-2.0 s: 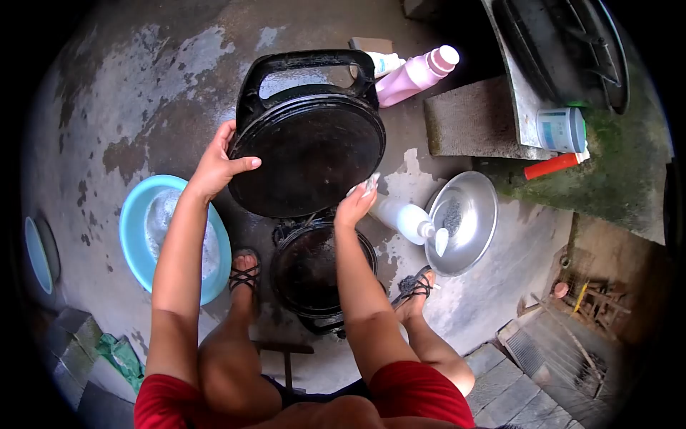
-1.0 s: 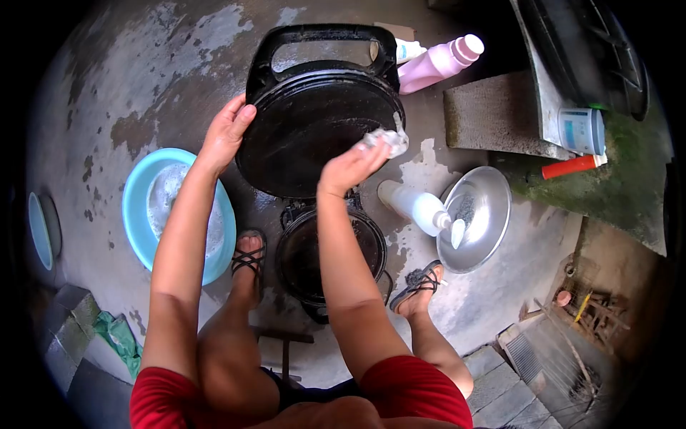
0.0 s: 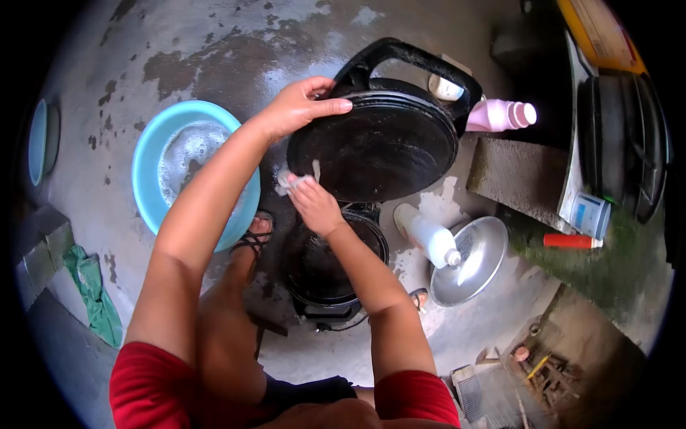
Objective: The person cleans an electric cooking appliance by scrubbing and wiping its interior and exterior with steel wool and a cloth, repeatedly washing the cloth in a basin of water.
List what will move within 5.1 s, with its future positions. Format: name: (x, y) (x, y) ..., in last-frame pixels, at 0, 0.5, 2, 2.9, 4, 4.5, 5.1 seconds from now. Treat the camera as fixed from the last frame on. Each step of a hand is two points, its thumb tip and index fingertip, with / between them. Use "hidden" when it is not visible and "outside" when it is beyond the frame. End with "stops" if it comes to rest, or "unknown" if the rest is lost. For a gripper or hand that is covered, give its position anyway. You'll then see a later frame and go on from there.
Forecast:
grey-white cloth: (293, 180) (395, 200) (343, 213) (204, 153) (179, 169) (188, 150) (206, 158)
left hand: (345, 107)/(343, 95) (347, 102)/(341, 89) (313, 151)/(315, 148) (213, 172)/(207, 149) (152, 156)/(177, 145) (173, 142)/(182, 144) (185, 146)/(195, 132)
right hand: (298, 203)/(291, 190) (385, 217)/(388, 200) (357, 234)/(346, 197) (293, 234)/(290, 221) (198, 163)/(219, 141) (179, 145)/(175, 147) (205, 148)/(200, 147)

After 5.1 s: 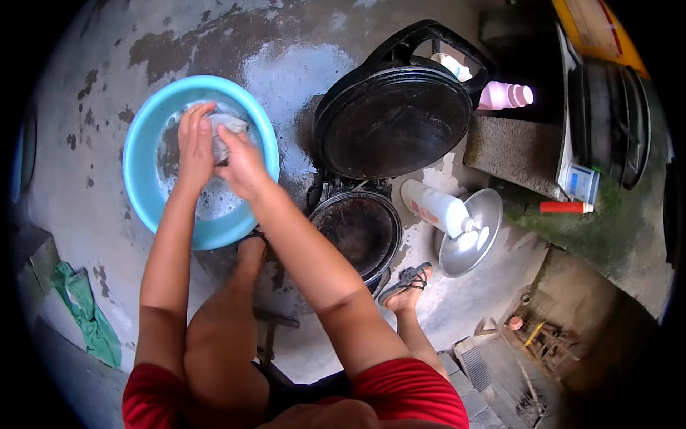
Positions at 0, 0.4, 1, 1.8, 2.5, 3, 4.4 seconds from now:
grey-white cloth: (224, 134) (431, 84) (374, 158) (351, 160) (394, 132) (361, 168) (224, 170)
left hand: (202, 120)/(208, 107) (313, 94)/(326, 85) (340, 98)/(336, 85) (339, 98)/(331, 87) (337, 134)/(327, 81) (339, 135)/(329, 84) (221, 178)/(220, 149)
right hand: (225, 122)/(214, 123) (416, 88)/(447, 72) (381, 170)/(380, 152) (356, 165)/(354, 147) (399, 136)/(400, 118) (368, 177)/(364, 160) (229, 181)/(234, 172)

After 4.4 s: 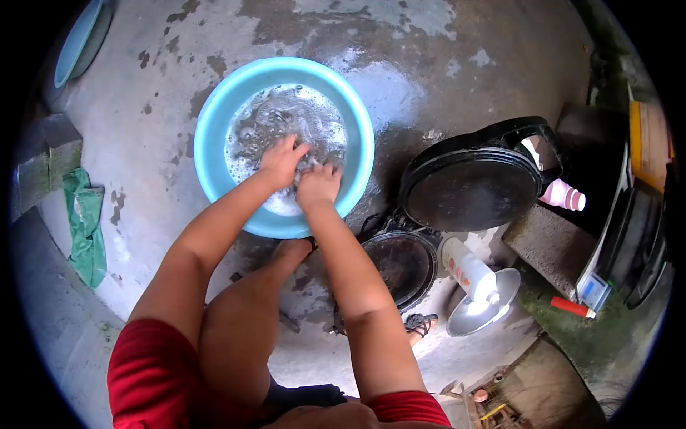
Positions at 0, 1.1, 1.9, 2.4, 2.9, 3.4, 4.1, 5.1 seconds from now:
grey-white cloth: (303, 166) (307, 187) (307, 187) hidden hidden hidden hidden hidden
steel wool scrubber: hidden (338, 139) (485, 185) (529, 203) (472, 182) (441, 198) (455, 224) (445, 199)
left hand: (294, 172)/(305, 143) (327, 133)/(331, 134) (460, 158)/(450, 130) (457, 162)/(448, 133) (447, 159)/(436, 128) (441, 163)/(430, 130) (442, 169)/(430, 134) (443, 162)/(436, 137)
right hand: (302, 179)/(308, 171) (333, 146)/(346, 127) (484, 192)/(490, 191) (524, 206)/(524, 208) (471, 192)/(466, 201) (446, 207)/(441, 211) (450, 227)/(451, 228) (440, 203)/(448, 206)

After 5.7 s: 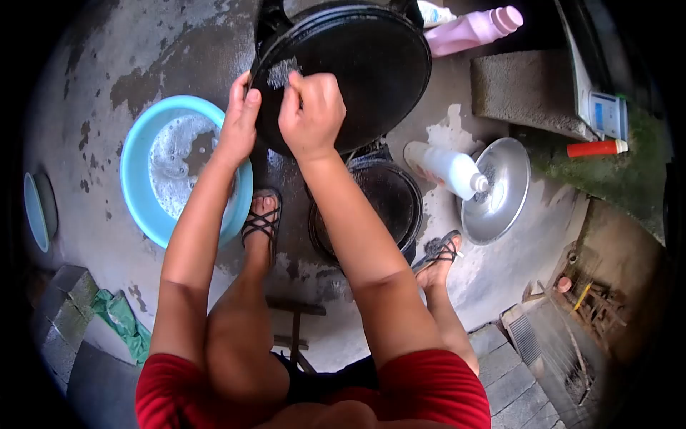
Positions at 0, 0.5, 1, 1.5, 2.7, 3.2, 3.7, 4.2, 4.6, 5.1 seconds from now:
steel wool scrubber: (283, 74) (298, 76) (382, 172) (470, 228) (482, 211) (392, 180) (334, 86) (370, 54) (308, 56) (271, 117)
left hand: (255, 89)/(254, 72) (259, 96)/(252, 72) (280, 106)/(253, 79) (280, 103)/(252, 85) (280, 102)/(253, 84) (256, 74)/(261, 62) (264, 73)/(260, 63) (258, 73)/(255, 65) (253, 71)/(256, 61) (245, 66)/(264, 60)
right hand: (296, 84)/(296, 81) (306, 86)/(308, 86) (386, 181)/(382, 162) (486, 229)/(479, 215) (502, 191)/(489, 189) (406, 184)/(406, 161) (335, 94)/(338, 86) (364, 58)/(366, 56) (313, 63)/(314, 63) (278, 124)/(273, 121)

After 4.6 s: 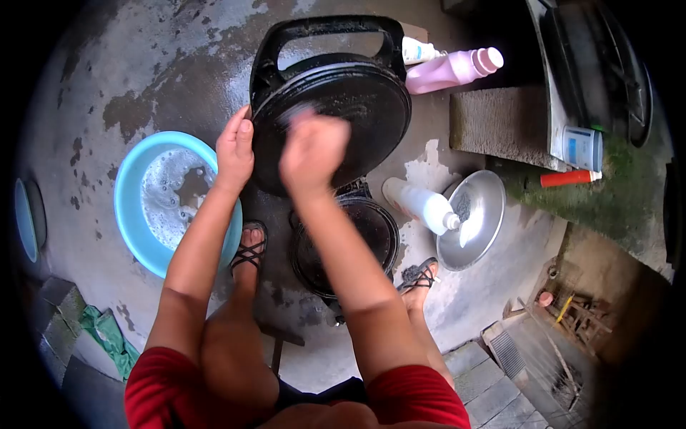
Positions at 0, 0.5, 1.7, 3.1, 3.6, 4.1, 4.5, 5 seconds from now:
black electric griddle's hinged lid: (332, 113) (330, 122) (331, 121) (332, 124) (331, 125) (321, 127) (326, 124) (316, 124)
steel wool scrubber: (297, 115) (262, 168) (353, 140) (415, 122) (300, 200) (334, 190) (258, 133) (256, 181)
left hand: (245, 121)/(248, 108) (238, 117)/(255, 109) (283, 138)/(263, 108) (278, 141)/(256, 106) (266, 129)/(255, 107) (249, 125)/(259, 107) stops
right hand: (301, 122)/(303, 122) (268, 175)/(264, 173) (355, 146)/(355, 146) (418, 126)/(422, 122) (302, 197)/(307, 196) (333, 191)/(337, 189) (259, 149)/(258, 142) (262, 190)/(254, 185)

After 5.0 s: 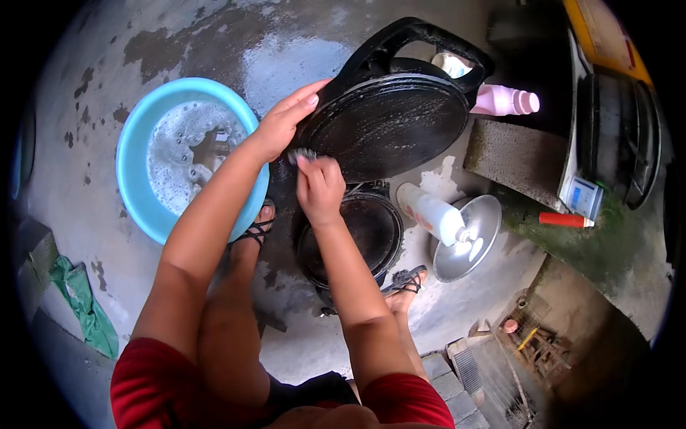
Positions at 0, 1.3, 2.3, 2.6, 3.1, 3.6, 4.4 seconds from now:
black electric griddle's hinged lid: (386, 118) (413, 113) (439, 154) (450, 161) (450, 161) (453, 172) (441, 242)
steel wool scrubber: (301, 157) (468, 60) (492, 120) (526, 152) (498, 145) (501, 166) (461, 264)
left hand: (315, 95)/(332, 83) (419, 79)/(404, 53) (431, 124)/(430, 96) (430, 122)/(428, 103) (432, 117)/(432, 98) (427, 141)/(429, 124) (412, 316)/(418, 310)
right hand: (303, 167)/(300, 160) (481, 67)/(481, 53) (499, 119)/(505, 119) (533, 159)/(536, 161) (496, 141)/(498, 137) (501, 163)/(506, 161) (442, 275)/(449, 277)

